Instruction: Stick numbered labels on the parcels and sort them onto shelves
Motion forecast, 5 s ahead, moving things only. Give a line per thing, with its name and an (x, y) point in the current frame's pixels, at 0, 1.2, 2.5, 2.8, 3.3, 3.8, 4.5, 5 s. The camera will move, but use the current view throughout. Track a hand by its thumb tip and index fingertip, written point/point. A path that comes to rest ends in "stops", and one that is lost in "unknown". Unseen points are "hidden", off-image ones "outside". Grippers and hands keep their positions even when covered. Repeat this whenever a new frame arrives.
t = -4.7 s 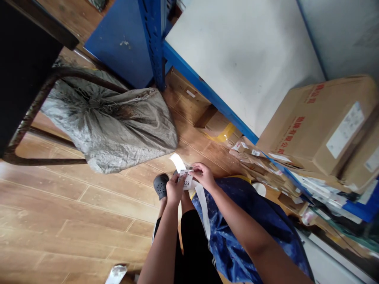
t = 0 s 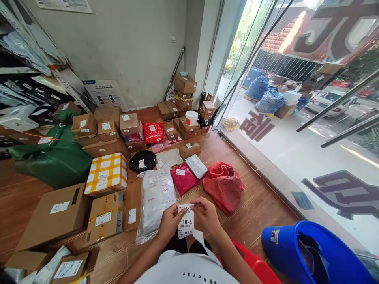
strip of numbered labels: (186, 222) (211, 129) (206, 144) (199, 141) (187, 149) (189, 155) (192, 163) (184, 148)
number label 1023: (186, 209) (211, 124) hidden hidden hidden hidden hidden hidden
number label 1024: (186, 223) (213, 146) (211, 151) (202, 150) (191, 158) (182, 162) stops
number label 1025: (186, 234) (212, 143) hidden (202, 145) (191, 154) (193, 159) (196, 166) (188, 152)
number label 1026: hidden hidden hidden hidden hidden hidden (193, 163) (185, 148)
left hand: (188, 210)/(186, 212) (210, 123)/(209, 128) (205, 143)/(206, 146) (196, 140)/(198, 143) (185, 150)/(187, 151) unknown
right hand: (192, 208)/(191, 205) (214, 123)/(214, 125) (198, 140)/(198, 140) (196, 137)/(196, 138) (185, 147)/(185, 148) (179, 156)/(178, 157) (180, 160)/(178, 160) (184, 147)/(185, 149)

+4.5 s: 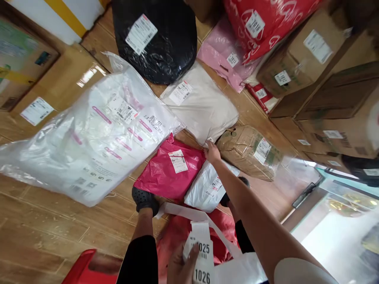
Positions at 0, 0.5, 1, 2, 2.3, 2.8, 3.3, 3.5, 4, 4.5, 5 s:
strip of numbered labels: (201, 259) hidden hidden hidden hidden hidden hidden outside outside outside outside
number label 1025: (201, 248) hidden hidden hidden outside (144, 70) stops
number label 1026: (201, 277) hidden hidden hidden hidden hidden outside outside outside (15, 16) outside

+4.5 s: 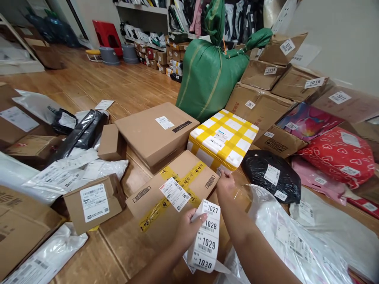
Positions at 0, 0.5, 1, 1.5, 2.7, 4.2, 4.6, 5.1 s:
strip of numbered labels: (206, 237) (203, 235) (207, 245) (204, 244) (194, 241) (155, 247) (148, 255) (151, 255)
number label 1027: (211, 210) (204, 207) (208, 209) (204, 217) (201, 211) (144, 159) stops
number label 1028: (209, 226) (204, 226) (210, 233) (204, 241) (197, 231) hidden hidden hidden
number label 1029: (207, 245) (203, 246) (208, 256) (204, 260) (193, 251) (163, 237) (152, 246) (155, 246)
number label 1030: (204, 264) (203, 264) (207, 276) hidden hidden (148, 253) (142, 258) (145, 256)
left hand: (208, 214)/(206, 218) (201, 217)/(199, 225) (208, 222)/(207, 230) (201, 222)/(194, 235) (198, 217)/(199, 221) (165, 226)/(168, 218) (158, 231)/(162, 223) (163, 229)/(162, 228)
right hand: (223, 171)/(224, 173) (225, 173)/(225, 173) (216, 215)/(214, 208) (210, 221)/(210, 215) (206, 217)/(206, 211) (129, 164)/(132, 164) (128, 169)/(130, 163) (133, 174)/(131, 164)

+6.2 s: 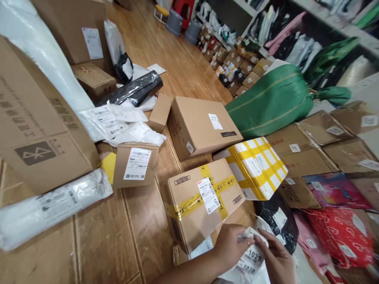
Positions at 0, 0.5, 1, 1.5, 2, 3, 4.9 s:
strip of numbered labels: (250, 259) (275, 269) outside outside outside outside hidden
number label 1028: hidden (275, 255) outside outside outside outside outside
number label 1029: (253, 256) (277, 275) outside hidden outside outside hidden
number label 1030: (248, 269) outside outside hidden outside outside hidden
left hand: (258, 241)/(253, 244) (277, 255)/(266, 264) outside outside outside outside unknown

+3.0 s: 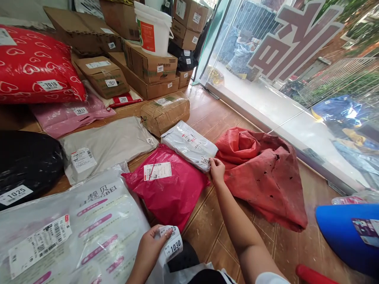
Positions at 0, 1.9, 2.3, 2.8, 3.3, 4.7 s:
strip of numbered labels: (171, 243) hidden (173, 225) (165, 258) outside outside
number label 1028: (205, 161) (213, 168) hidden hidden hidden hidden
number label 1029: (170, 232) hidden (177, 211) (158, 248) (180, 229) outside
number label 1030: (174, 248) hidden hidden (167, 261) outside outside
right hand: (211, 159)/(209, 160) (213, 166)/(217, 163) (178, 210)/(175, 205) (161, 241)/(164, 237) (182, 223)/(185, 218) outside

